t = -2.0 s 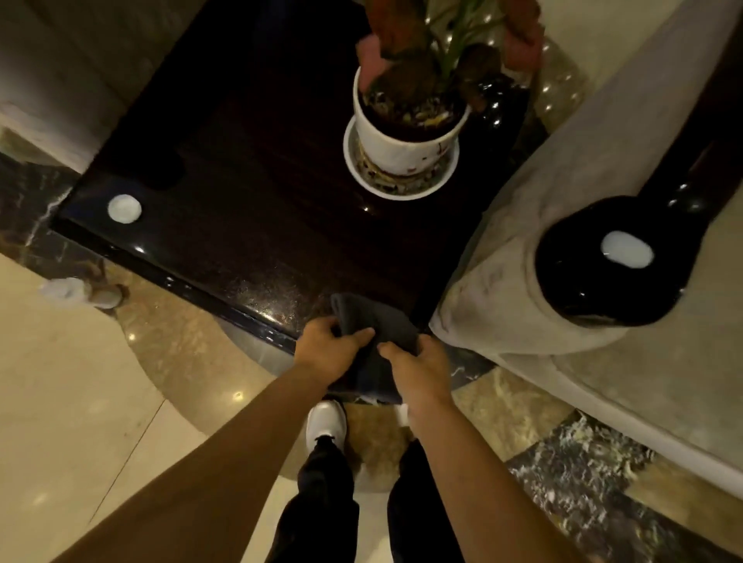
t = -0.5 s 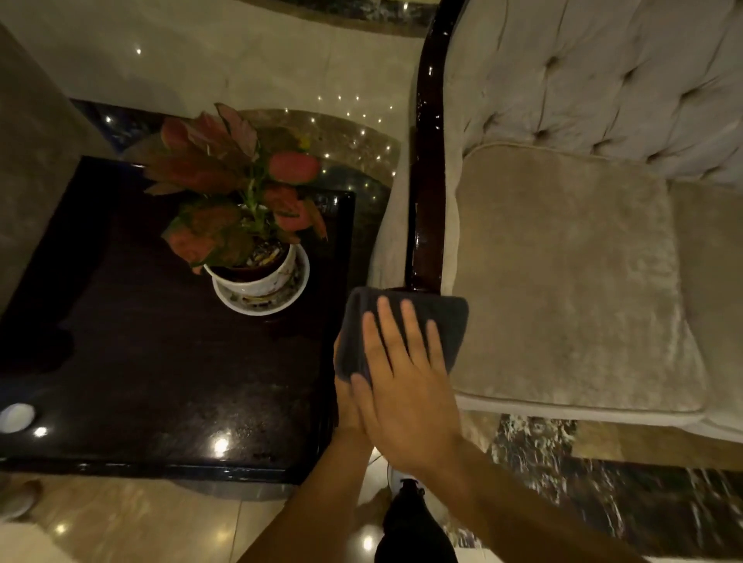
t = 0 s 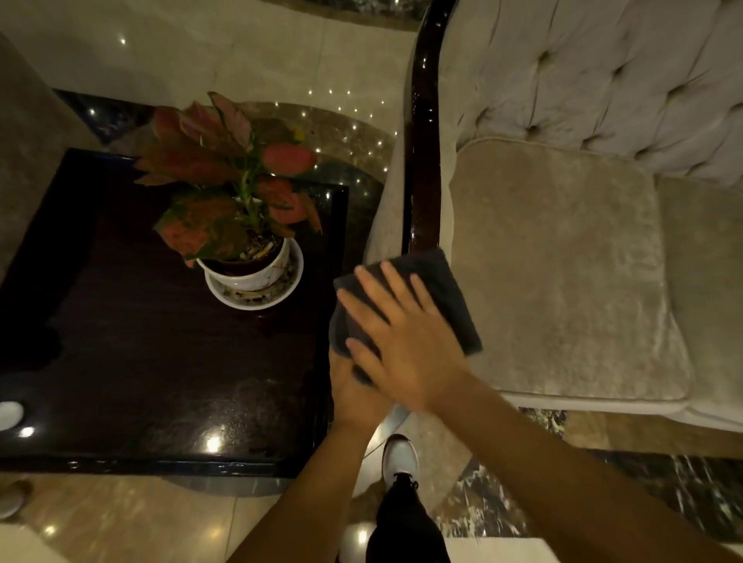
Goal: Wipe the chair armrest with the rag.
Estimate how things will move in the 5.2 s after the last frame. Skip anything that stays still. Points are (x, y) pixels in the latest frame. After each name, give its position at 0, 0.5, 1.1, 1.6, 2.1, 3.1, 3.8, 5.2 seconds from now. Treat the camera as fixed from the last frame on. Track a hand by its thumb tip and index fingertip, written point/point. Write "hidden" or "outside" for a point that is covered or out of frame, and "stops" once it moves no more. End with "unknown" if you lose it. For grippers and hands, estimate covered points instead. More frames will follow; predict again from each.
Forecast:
dark gray rag: (406, 311) (430, 203) (438, 49) outside outside outside outside outside
right hand: (359, 328)/(353, 278) (395, 230)/(416, 170) (394, 67)/(407, 18) outside outside outside outside outside

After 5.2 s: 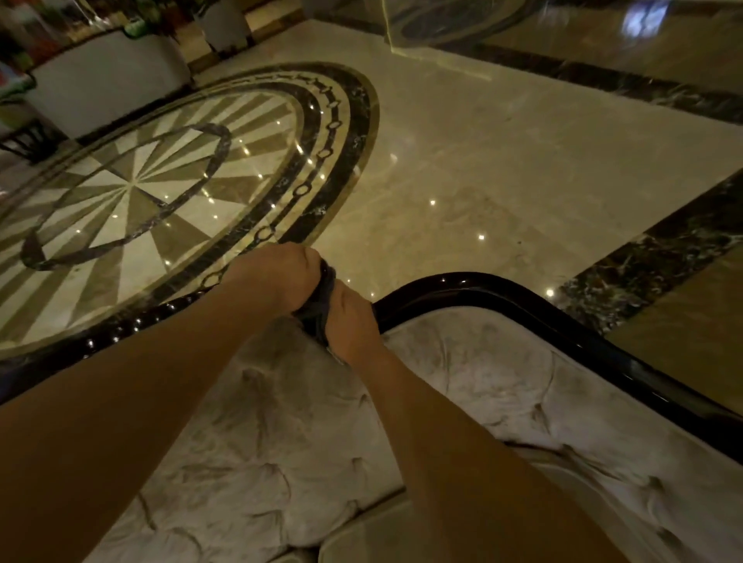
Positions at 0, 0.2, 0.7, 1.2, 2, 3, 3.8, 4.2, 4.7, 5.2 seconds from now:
dark gray rag: (320, 302) (370, 314) (489, 293) outside outside outside outside outside outside hidden
left hand: (307, 269)/(294, 266) (329, 271)/(318, 274) (425, 283)/(404, 294) (700, 397)/(660, 386) outside outside outside outside outside unknown
right hand: (325, 302)/(326, 299) (361, 303)/(370, 308) (497, 275)/(500, 286) (737, 423)/outside outside outside outside outside outside unknown

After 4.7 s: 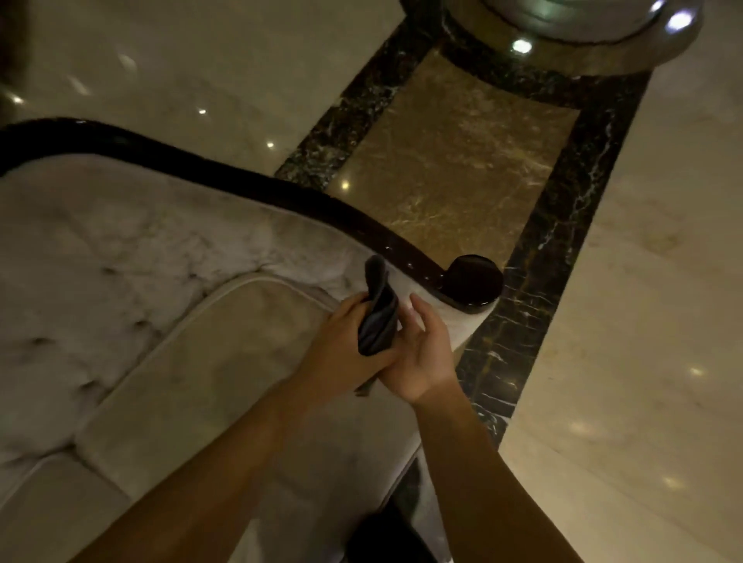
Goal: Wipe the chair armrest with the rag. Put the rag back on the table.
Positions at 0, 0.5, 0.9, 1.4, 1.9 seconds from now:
dark gray rag: (378, 319) outside hidden hidden hidden
left hand: (401, 348)/(385, 303) outside unknown
right hand: (406, 298)/(373, 298) outside unknown

